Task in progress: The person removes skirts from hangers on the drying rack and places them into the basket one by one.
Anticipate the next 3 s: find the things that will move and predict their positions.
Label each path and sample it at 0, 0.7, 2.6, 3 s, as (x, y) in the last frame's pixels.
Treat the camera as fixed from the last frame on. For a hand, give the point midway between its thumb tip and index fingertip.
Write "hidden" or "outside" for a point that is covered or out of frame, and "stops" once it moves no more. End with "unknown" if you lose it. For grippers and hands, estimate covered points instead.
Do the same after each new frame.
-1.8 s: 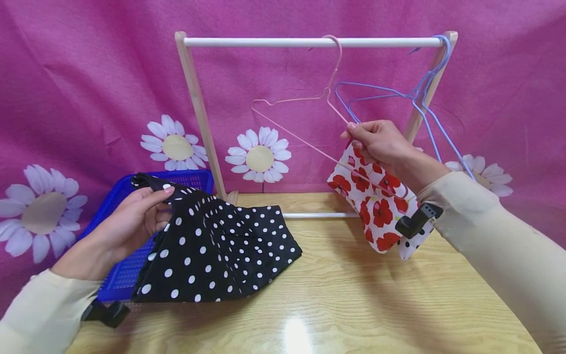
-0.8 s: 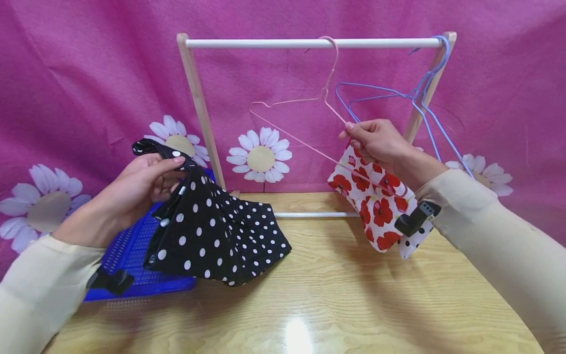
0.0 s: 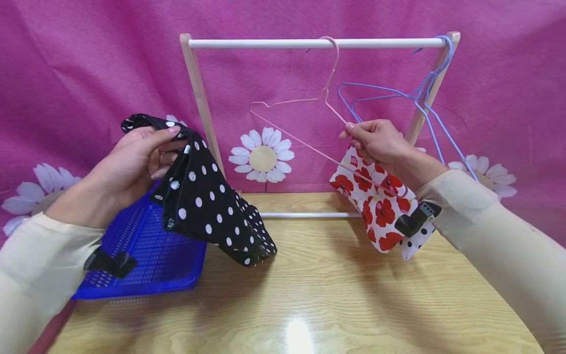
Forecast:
black skirt with white polka dots: (203, 197) (193, 172) hidden hidden
pink wire hanger: (319, 104) (320, 103) (303, 105) (297, 106)
left hand: (191, 138) (181, 116) unknown
right hand: (344, 135) (343, 134) (329, 134) (324, 135)

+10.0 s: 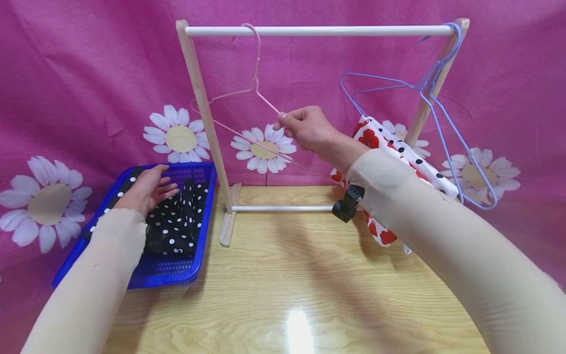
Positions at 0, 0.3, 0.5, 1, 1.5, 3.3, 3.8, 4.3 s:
pink wire hanger: (255, 97) (255, 98) (255, 98) (254, 97) (250, 98) (226, 98) stops
left hand: (173, 167) (183, 169) (186, 180) (187, 213) (194, 222) (194, 229) unknown
right hand: (281, 126) (280, 126) (280, 126) (279, 126) (276, 126) (254, 123) stops

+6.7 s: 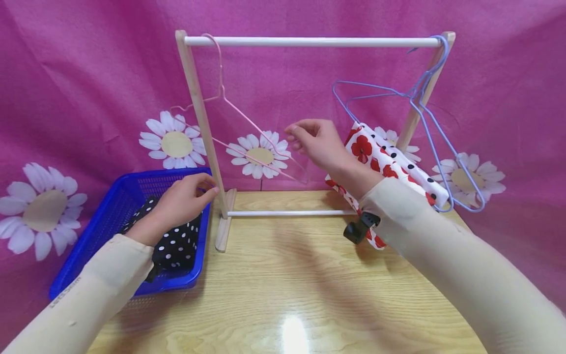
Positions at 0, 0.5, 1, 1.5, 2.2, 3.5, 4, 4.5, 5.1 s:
left hand: (225, 188) (230, 188) (235, 189) (241, 191) (259, 200) (282, 215) (292, 221) (310, 222) (319, 224)
right hand: (292, 132) (296, 141) (302, 147) (307, 154) (320, 168) (353, 173) (380, 166) (395, 157) (423, 148)

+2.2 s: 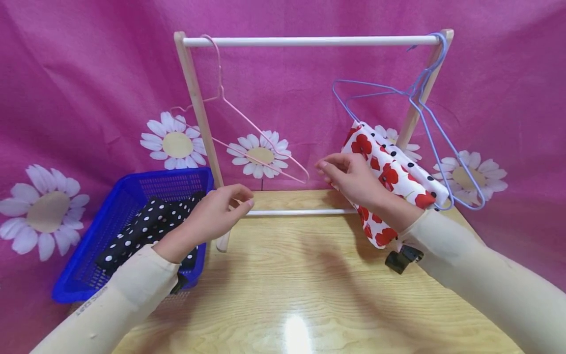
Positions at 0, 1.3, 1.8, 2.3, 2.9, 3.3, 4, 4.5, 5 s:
white skirt with red flowers: (386, 179) (386, 179) (386, 179) (386, 179) (386, 179) (386, 179) (386, 179) (380, 187) (380, 189)
left hand: (258, 200) (282, 214) (291, 220) (310, 222) (319, 224) (324, 224) (333, 225) (340, 226) (346, 221)
right hand: (319, 167) (352, 172) (379, 165) (394, 155) (422, 147) (425, 149) (422, 147) (426, 142) (423, 143)

